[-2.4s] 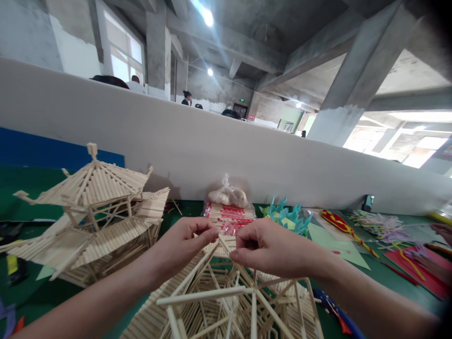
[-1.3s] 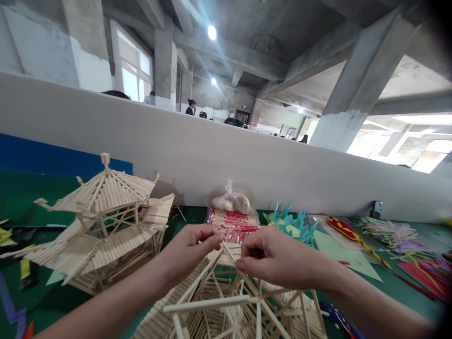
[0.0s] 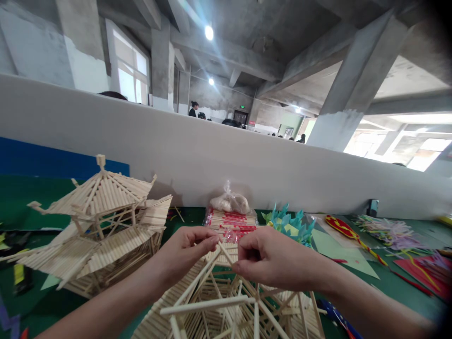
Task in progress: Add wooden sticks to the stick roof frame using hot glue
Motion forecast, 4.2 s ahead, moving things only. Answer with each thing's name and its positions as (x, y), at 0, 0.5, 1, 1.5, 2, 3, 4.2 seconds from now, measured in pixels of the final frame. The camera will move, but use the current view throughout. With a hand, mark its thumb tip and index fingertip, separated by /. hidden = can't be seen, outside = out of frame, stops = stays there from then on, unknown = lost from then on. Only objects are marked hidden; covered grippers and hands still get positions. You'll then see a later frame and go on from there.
left hand: (226, 240)/(221, 252) (224, 233)/(220, 252) (225, 251)/(224, 255) (222, 253)/(224, 258) (223, 250)/(225, 253) (222, 249)/(225, 246) unknown
right hand: (244, 269)/(256, 275) (246, 262)/(255, 272) (244, 269)/(255, 277) (245, 269)/(254, 277) (245, 270)/(254, 277) (244, 267)/(257, 275) (420, 325)/outside

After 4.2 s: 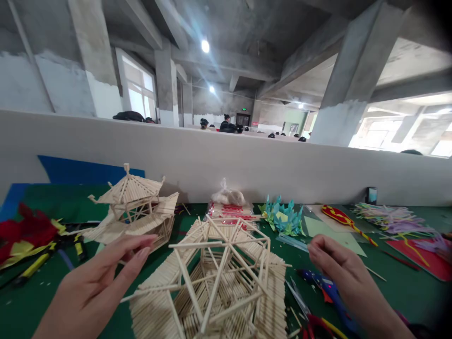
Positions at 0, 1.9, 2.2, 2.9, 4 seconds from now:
wooden stick: hidden hidden hidden (255, 213) (236, 224)

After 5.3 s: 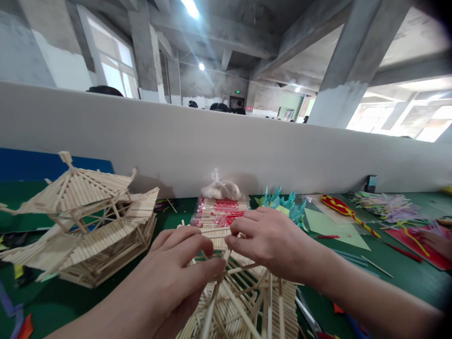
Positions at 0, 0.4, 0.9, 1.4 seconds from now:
right hand: (238, 243)/(236, 246) (239, 244)/(235, 247) (237, 245)/(234, 248) (241, 233)/(232, 234)

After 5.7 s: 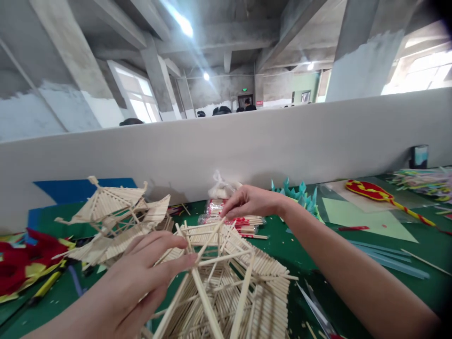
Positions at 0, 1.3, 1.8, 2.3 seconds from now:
wooden stick: (210, 240) (209, 238) (208, 228) hidden
right hand: (228, 220)/(220, 221) (227, 219)/(218, 219) (235, 204)/(227, 206) unknown

